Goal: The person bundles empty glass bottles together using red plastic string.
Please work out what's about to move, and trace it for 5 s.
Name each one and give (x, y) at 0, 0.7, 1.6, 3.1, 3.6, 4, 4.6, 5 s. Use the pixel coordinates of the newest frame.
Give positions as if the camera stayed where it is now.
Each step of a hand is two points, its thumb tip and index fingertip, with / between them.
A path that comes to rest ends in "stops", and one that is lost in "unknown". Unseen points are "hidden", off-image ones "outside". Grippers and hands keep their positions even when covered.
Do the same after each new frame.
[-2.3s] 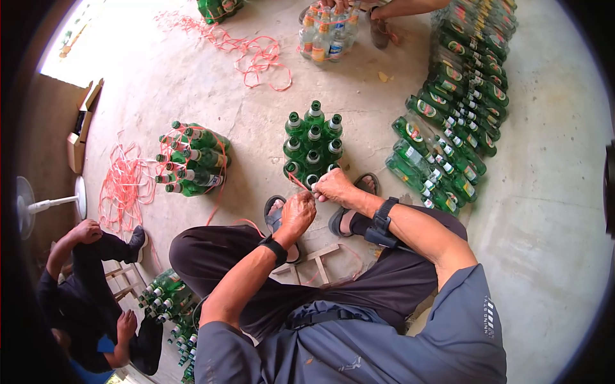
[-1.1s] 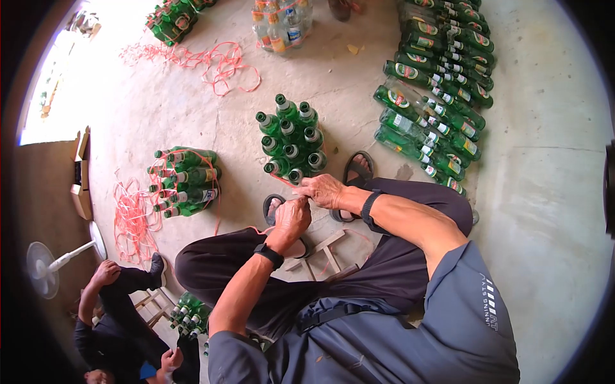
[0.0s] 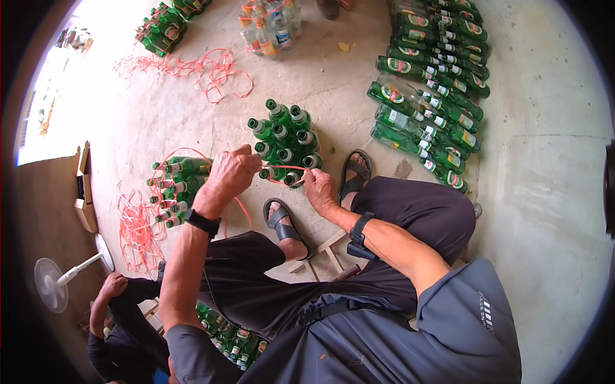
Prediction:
red plastic string: (281, 167) (304, 123) (248, 135) (269, 179) (269, 185) (271, 187) (270, 191) (268, 180)
left hand: (257, 165)/(256, 166) (285, 91)/(281, 91) (246, 140)/(249, 146) (277, 191)/(283, 193) (272, 197)/(281, 200) stops
right hand: (305, 174)/(304, 180) (323, 160)/(324, 170) (315, 152)/(317, 164) (322, 141)/(332, 148) (310, 144)/(314, 153) (307, 143)/(311, 151) (267, 193)/(272, 192) (269, 190)/(270, 188)

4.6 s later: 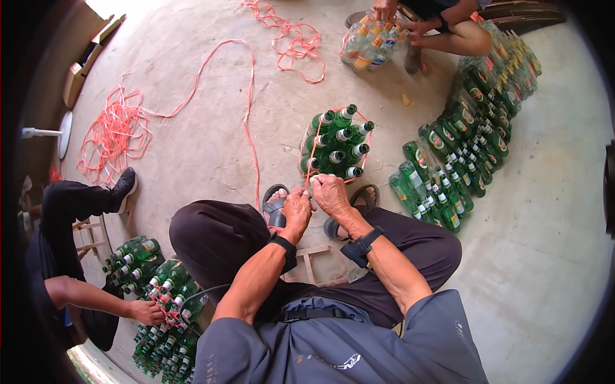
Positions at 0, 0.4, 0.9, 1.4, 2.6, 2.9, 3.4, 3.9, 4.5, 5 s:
red plastic string: (307, 179) (309, 168) (305, 167) (301, 160) (310, 156) (312, 154) (314, 151) (312, 150) (315, 152) (317, 158)
left hand: (306, 191)/(310, 197) (307, 189)/(309, 195) (308, 188)/(312, 196) (303, 178)/(309, 180) (306, 160)/(305, 164) (307, 158)/(306, 160) (312, 152)/(312, 153) (308, 146)/(305, 148) (313, 153)/(312, 156) (315, 156)/(314, 156)
right hand: (312, 179)/(314, 181) (307, 177)/(306, 176) (304, 176)/(304, 178) (298, 170)/(298, 163) (323, 180)/(320, 158) (316, 187)/(314, 156) (314, 189)/(318, 162) (317, 178)/(317, 160) (316, 180)/(314, 161) (314, 203)/(315, 183)

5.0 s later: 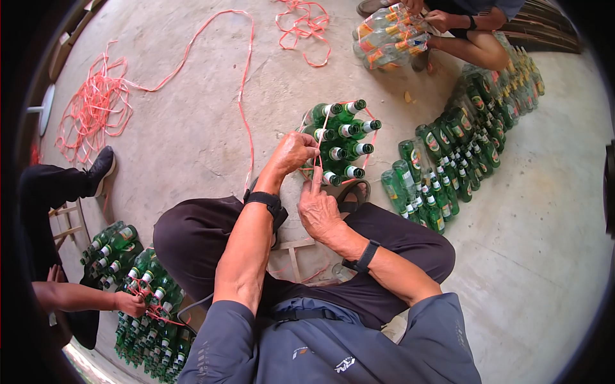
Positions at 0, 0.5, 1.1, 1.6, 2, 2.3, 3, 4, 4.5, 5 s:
red plastic string: (318, 154) (314, 150) (316, 152) (317, 156) (317, 156) (315, 156) (314, 155) (305, 154) (306, 159) (306, 162)
left hand: (317, 152)/(315, 151) (311, 151)/(310, 149) (314, 149)/(313, 149) (314, 153)/(313, 152) (312, 154)/(311, 153) (311, 153)/(309, 154) (307, 156)/(305, 153) (300, 152)/(294, 155) (304, 164)/(302, 168) (303, 170)/(304, 173)
right hand: (311, 203)/(314, 181) (294, 177)/(307, 155) (319, 156)/(320, 153) (319, 163)/(315, 158) (325, 161)/(318, 158) (323, 164)/(321, 158) (318, 169)/(320, 159) (306, 161)/(315, 158) stops

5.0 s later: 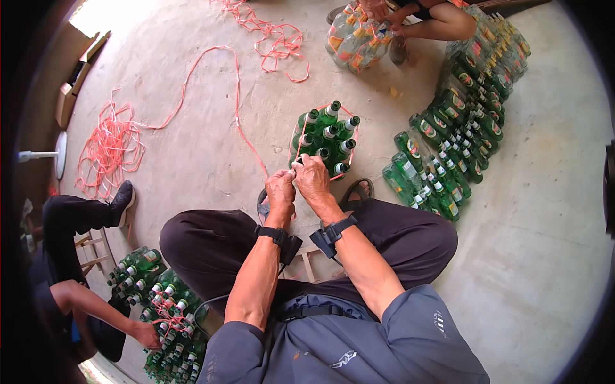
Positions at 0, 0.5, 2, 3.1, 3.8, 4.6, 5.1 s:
red plastic string: (294, 166) (296, 178) (311, 172) (318, 174) (322, 177) (321, 174) (331, 178)
left hand: (292, 173)/(295, 176) (295, 182)/(293, 186) (319, 190)/(314, 178) (313, 171)/(317, 175) (313, 168)/(316, 176) (318, 163)/(318, 166) (332, 173)/(337, 174)
right hand: (295, 165)/(302, 164) (304, 159)/(302, 161) (329, 170)/(331, 176) (333, 179)/(334, 186) (335, 186)/(332, 191) (333, 183)/(331, 188) (333, 179)/(331, 180)

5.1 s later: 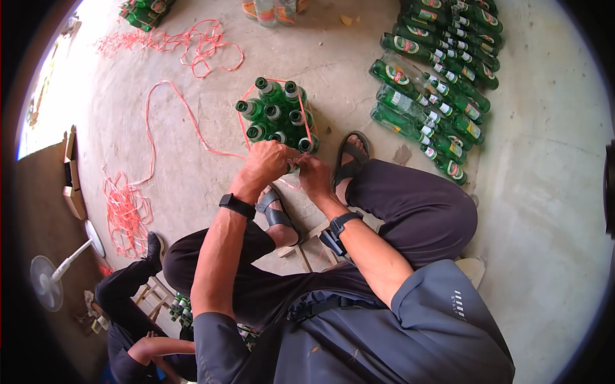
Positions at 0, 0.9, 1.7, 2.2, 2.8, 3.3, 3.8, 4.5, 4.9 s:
red plastic string: (294, 161) (301, 157) (293, 157) (287, 158) (280, 157) (283, 154) (280, 150) (283, 152) (289, 155)
left hand: (286, 159)/(295, 156) (285, 161)/(293, 160) (278, 163)/(277, 162) (283, 160)/(281, 162) (267, 152)/(267, 146) (268, 139)/(274, 134) (269, 129)/(271, 129) (271, 127)/(271, 129) (281, 139)/(273, 136)
right hand: (300, 159)/(299, 159) (297, 154)/(298, 159) (291, 158)/(287, 160) (290, 160)/(288, 161) (291, 159)/(290, 158) (292, 157)/(289, 157) (291, 155)/(288, 156) (294, 156)/(295, 156) (304, 163)/(304, 169)

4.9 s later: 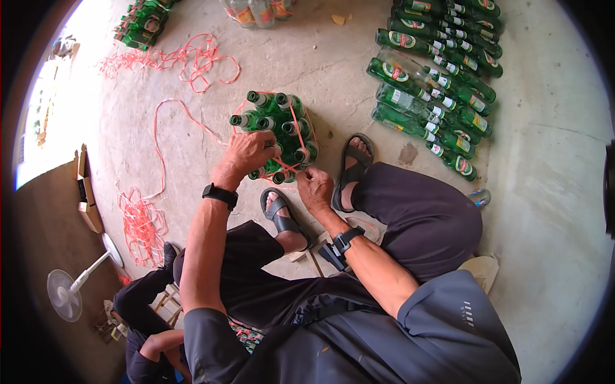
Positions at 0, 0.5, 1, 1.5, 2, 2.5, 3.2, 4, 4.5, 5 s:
red plastic string: (286, 166) (288, 166) (289, 165) (291, 160) (295, 156) (297, 150) (298, 141) (290, 146) (285, 147) (283, 146)
left hand: (277, 151)/(269, 149) (275, 151)/(278, 149) (276, 151)/(278, 151) (277, 151)/(279, 151) (277, 154)/(279, 152) (277, 153)/(281, 150) (293, 146)/(295, 143) (280, 151)/(275, 151) (275, 150)/(266, 152) (264, 149)/(259, 149)
right hand: (302, 172)/(303, 178) (304, 167)/(309, 174) (303, 158)/(307, 159) (298, 139)/(303, 136) (306, 139)/(308, 137) (306, 141)/(305, 138) (295, 140)/(301, 141) (298, 144)/(299, 142) (293, 146)/(292, 142) (293, 145)/(293, 144)

